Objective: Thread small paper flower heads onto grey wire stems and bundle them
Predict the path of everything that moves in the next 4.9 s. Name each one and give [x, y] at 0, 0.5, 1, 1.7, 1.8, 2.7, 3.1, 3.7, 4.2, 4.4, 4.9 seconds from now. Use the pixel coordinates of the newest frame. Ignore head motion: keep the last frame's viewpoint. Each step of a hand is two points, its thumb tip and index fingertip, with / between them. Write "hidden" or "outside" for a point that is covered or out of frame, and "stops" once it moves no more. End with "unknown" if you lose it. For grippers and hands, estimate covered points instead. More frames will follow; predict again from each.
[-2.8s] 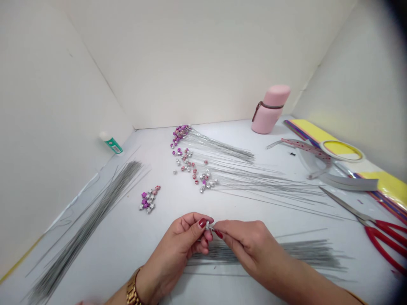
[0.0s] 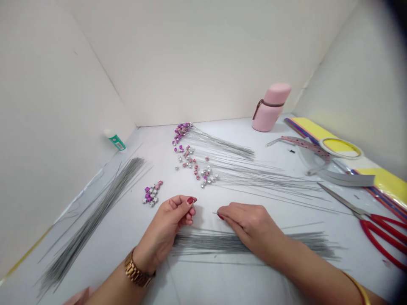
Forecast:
short metal needle: [215, 213] [217, 215] [217, 215] [217, 215] [217, 215] [217, 215] [217, 215] [214, 216] [218, 211] [220, 205] [214, 216]
silver flower head: [193, 202] [191, 200] [194, 202] [195, 204] [196, 205] [214, 218] [213, 187] stops
pink flower head: hidden hidden hidden hidden hidden hidden hidden hidden [200, 205] [203, 209] [209, 216]
grey wire stem: hidden hidden [276, 228] [274, 222] [274, 223] [286, 221] [279, 194] hidden hidden hidden hidden
left hand: [196, 200]/[197, 207] [191, 196]/[194, 197] [193, 199]/[199, 199] [194, 200]/[200, 198] [195, 201]/[201, 199] [212, 216]/[214, 219] [165, 186]/[168, 178] [168, 184]/[173, 181] [198, 205]/[200, 199] [202, 210]/[204, 205] [208, 214]/[210, 212]
right hand: [225, 216]/[217, 219] [226, 263]/[226, 272] [239, 222]/[231, 228] [244, 218]/[221, 209] [244, 217]/[222, 209] [230, 222]/[221, 224] [239, 193]/[233, 191] [220, 215]/[224, 223] [229, 212]/[225, 219] [229, 209]/[224, 213] [226, 222]/[218, 232]

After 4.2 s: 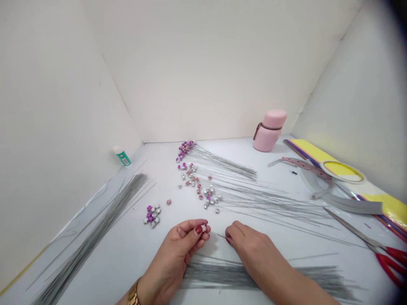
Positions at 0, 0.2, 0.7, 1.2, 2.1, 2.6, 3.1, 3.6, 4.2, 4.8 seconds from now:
short metal needle: [222, 236] [224, 229] [219, 241] [220, 245] [220, 251] [218, 246] [222, 240] stops
pink flower head: [204, 228] [207, 233] [213, 242] [213, 245] [217, 255] [214, 246] [193, 219] [190, 216] [193, 218] [204, 229]
grey wire stem: hidden hidden hidden hidden hidden hidden [283, 259] [268, 260] [280, 256] [290, 253]
left hand: [202, 228]/[204, 222] [206, 234]/[207, 228] [212, 239]/[215, 237] [215, 241]/[218, 242] [215, 254]/[223, 261] [215, 241]/[217, 247] [196, 219]/[197, 218] [191, 215]/[192, 213] [196, 220]/[196, 216] [202, 226]/[207, 225]
right hand: [233, 237]/[230, 244] [233, 234]/[228, 238] [232, 249]/[223, 261] [237, 255]/[228, 265] [225, 255]/[220, 274] [227, 250]/[219, 266] [228, 248]/[227, 254] [227, 258]/[228, 269] [232, 243]/[224, 246] [239, 242]/[224, 243]

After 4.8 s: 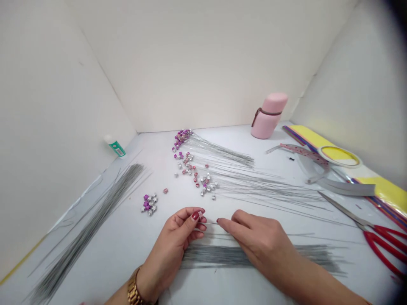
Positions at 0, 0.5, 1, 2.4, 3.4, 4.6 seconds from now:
pink flower head: [200, 215] [197, 213] [208, 228] [215, 203] stops
pink flower head: [165, 191] [165, 191] [165, 191] [182, 198] [207, 226] [207, 224]
left hand: [198, 213]/[203, 211] [195, 211]/[201, 208] [208, 223]/[210, 221] [180, 198]/[183, 194] [208, 231]/[212, 224] [208, 224]/[210, 220]
right hand: [234, 226]/[220, 228] [237, 223]/[220, 219] [231, 227]/[222, 231] [226, 219]/[226, 228] [223, 220]/[223, 229] [226, 231]/[219, 237]

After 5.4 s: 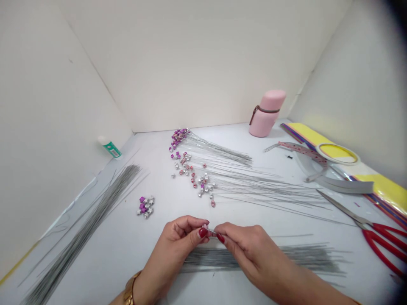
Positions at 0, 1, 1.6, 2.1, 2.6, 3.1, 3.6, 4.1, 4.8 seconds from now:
short metal needle: [213, 232] [211, 238] [212, 240] [220, 215] stops
pink flower head: [206, 228] [208, 239] [209, 240] [191, 210] [185, 205] [189, 211] [202, 223] [199, 218] [200, 219]
grey wire stem: hidden hidden hidden hidden [266, 243] [269, 232] [272, 226] [285, 232] [286, 235]
left hand: [207, 228]/[209, 226] [208, 238]/[210, 246] [210, 240]/[213, 248] [191, 211]/[192, 208] [188, 207]/[188, 203] [191, 213]/[192, 209] [204, 222]/[205, 221] [199, 218]/[203, 215] [201, 220]/[204, 216]
right hand: [224, 237]/[218, 248] [232, 251]/[219, 255] [222, 245]/[216, 260] [229, 215]/[218, 214] [225, 231]/[226, 240] [227, 225]/[222, 232] [218, 242]/[221, 246] [233, 235]/[214, 230] [237, 230]/[217, 223]

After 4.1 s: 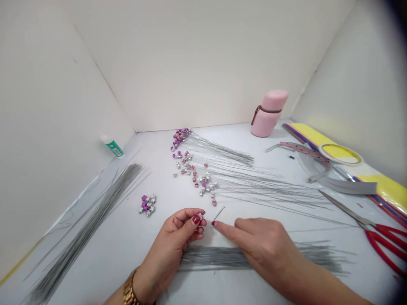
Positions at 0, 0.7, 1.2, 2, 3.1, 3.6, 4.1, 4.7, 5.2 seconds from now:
short metal needle: [219, 213] [219, 213] [219, 213] [219, 213] [219, 213] [217, 224] [220, 215] [219, 222] [217, 225]
pink flower head: [200, 217] [201, 218] [206, 228] [209, 235] [214, 203] stops
grey wire stem: [286, 231] [288, 234] [288, 239] [286, 235] [284, 215] hidden hidden hidden hidden
left hand: [200, 216]/[204, 214] [202, 218]/[205, 214] [210, 228]/[209, 227] [212, 236]/[214, 237] [144, 188]/[146, 183] [153, 199]/[156, 198] [150, 196]/[153, 194] [160, 196]/[163, 190] [198, 220]/[200, 215]
right hand: [234, 234]/[216, 228] [239, 229]/[219, 221] [236, 232]/[218, 231] [235, 241]/[222, 244] [229, 213]/[220, 210] [224, 219]/[225, 228] [228, 215]/[227, 223] [228, 221]/[228, 231] [223, 224]/[222, 236]

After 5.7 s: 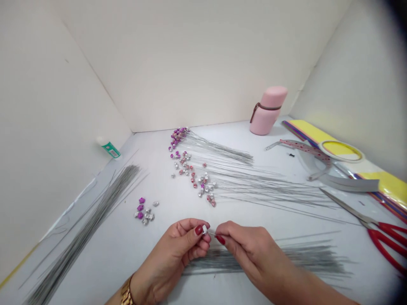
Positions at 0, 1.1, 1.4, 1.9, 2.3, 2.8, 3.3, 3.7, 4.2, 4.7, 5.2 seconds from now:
short metal needle: [213, 232] [214, 235] [214, 236] [214, 241] [215, 244] [215, 224] [221, 220] stops
silver flower head: [205, 229] [208, 232] [208, 234] [211, 241] [212, 247] [192, 214] [191, 212] [194, 214] [196, 218] [203, 224] [206, 227]
grey wire stem: hidden hidden hidden hidden hidden hidden [276, 241] [277, 245] [277, 244] [284, 242] [285, 243]
left hand: [205, 228]/[207, 227] [207, 230]/[213, 232] [211, 231]/[214, 233] [209, 244]/[216, 244] [209, 248]/[219, 252] [197, 216]/[200, 217] [193, 213]/[195, 212] [196, 216]/[197, 213] [197, 217]/[198, 215] [201, 222]/[207, 221] [204, 224]/[211, 223]
right hand: [223, 237]/[217, 247] [224, 239]/[216, 252] [230, 241]/[221, 251] [221, 242]/[214, 259] [219, 244]/[217, 262] [225, 228]/[217, 232] [235, 240]/[235, 251] [241, 241]/[232, 247] [236, 231]/[231, 239] [232, 236]/[212, 232] [232, 233]/[212, 230]

